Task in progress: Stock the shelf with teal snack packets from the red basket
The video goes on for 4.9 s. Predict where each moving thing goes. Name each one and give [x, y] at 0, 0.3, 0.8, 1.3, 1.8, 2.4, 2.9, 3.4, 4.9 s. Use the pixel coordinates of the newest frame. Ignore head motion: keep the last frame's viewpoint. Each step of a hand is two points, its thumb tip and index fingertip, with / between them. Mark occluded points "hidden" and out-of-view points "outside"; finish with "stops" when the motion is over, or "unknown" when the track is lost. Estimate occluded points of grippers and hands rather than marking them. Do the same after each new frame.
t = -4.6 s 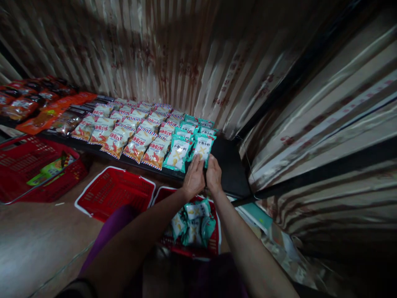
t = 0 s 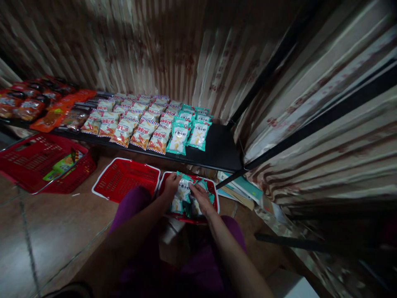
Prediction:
teal snack packet: [184, 191] [191, 190] [197, 205] [205, 202] [207, 201] [214, 197] [202, 190] [190, 181] [193, 195]
left hand: [182, 174]/[181, 178] [186, 175]/[183, 179] [188, 176]/[184, 184] [201, 190]/[201, 184] [208, 201]/[202, 176] [196, 212]/[198, 197] [189, 205]/[192, 192] [185, 200]/[184, 189] [191, 163]/[190, 166]

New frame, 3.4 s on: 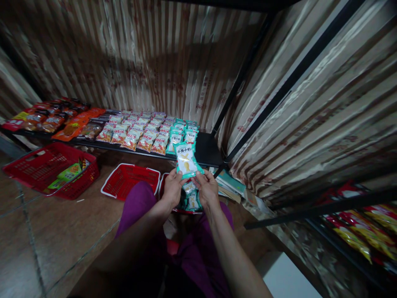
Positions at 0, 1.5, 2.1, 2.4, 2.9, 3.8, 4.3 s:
teal snack packet: [187, 161] [189, 171] [193, 168] [195, 168] [195, 170] [191, 171] [192, 172]
left hand: [185, 171]/[184, 168] [187, 151]/[186, 155] [187, 153]/[186, 151] [189, 151]/[189, 152] [189, 152]/[185, 157] [180, 153]/[179, 158] [182, 158]/[182, 158]
right hand: [197, 172]/[201, 172] [204, 178]/[203, 175] [204, 181]/[204, 174] [202, 185]/[200, 174] [198, 188]/[194, 176] [193, 186]/[195, 187] [194, 188]/[198, 185]

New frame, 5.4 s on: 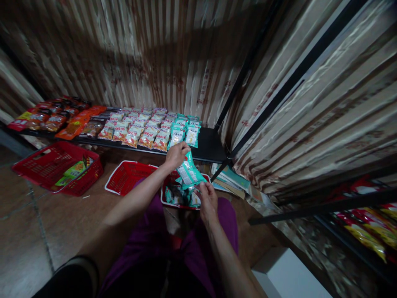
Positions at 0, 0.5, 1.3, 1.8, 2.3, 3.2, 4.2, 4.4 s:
teal snack packet: [189, 172] [188, 172] [191, 177] [202, 173] [200, 175] [194, 170] [196, 173] [198, 173]
left hand: [188, 149]/[189, 152] [190, 151]/[191, 153] [197, 155]/[197, 153] [195, 178]/[194, 174] [195, 184]/[196, 175] [190, 185]/[192, 172] [196, 197]/[198, 178] [191, 187]/[196, 176]
right hand: [201, 183]/[202, 184] [200, 184]/[201, 183] [199, 175]/[196, 173] [209, 172]/[207, 172] [209, 174]/[216, 168] [198, 177]/[202, 165] [200, 175]/[195, 174] [199, 176]/[196, 174]

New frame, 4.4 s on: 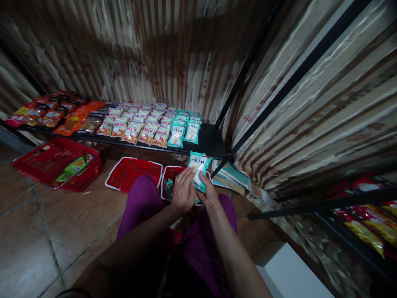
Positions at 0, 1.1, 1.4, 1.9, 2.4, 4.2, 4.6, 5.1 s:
teal snack packet: [198, 170] [195, 171] [195, 171] [193, 171] [194, 172] [197, 141] stops
left hand: [192, 184]/[196, 173] [189, 169]/[186, 166] [193, 164]/[190, 165] [192, 166]/[190, 164] [192, 167]/[189, 164] [193, 136]/[190, 130] [194, 139]/[191, 132] [194, 141]/[193, 133]

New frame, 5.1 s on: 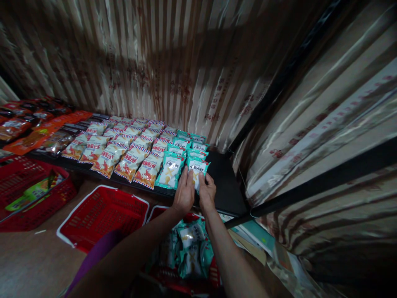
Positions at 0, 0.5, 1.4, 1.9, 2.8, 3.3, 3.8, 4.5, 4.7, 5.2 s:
teal snack packet: hidden hidden hidden hidden [166, 248] [164, 247] [171, 241] [173, 264] [176, 280] outside
left hand: [192, 184]/[193, 170] [191, 185]/[191, 171] [192, 187]/[191, 172] [189, 198]/[195, 185] [161, 244]/[163, 239] [165, 231]/[165, 228] unknown

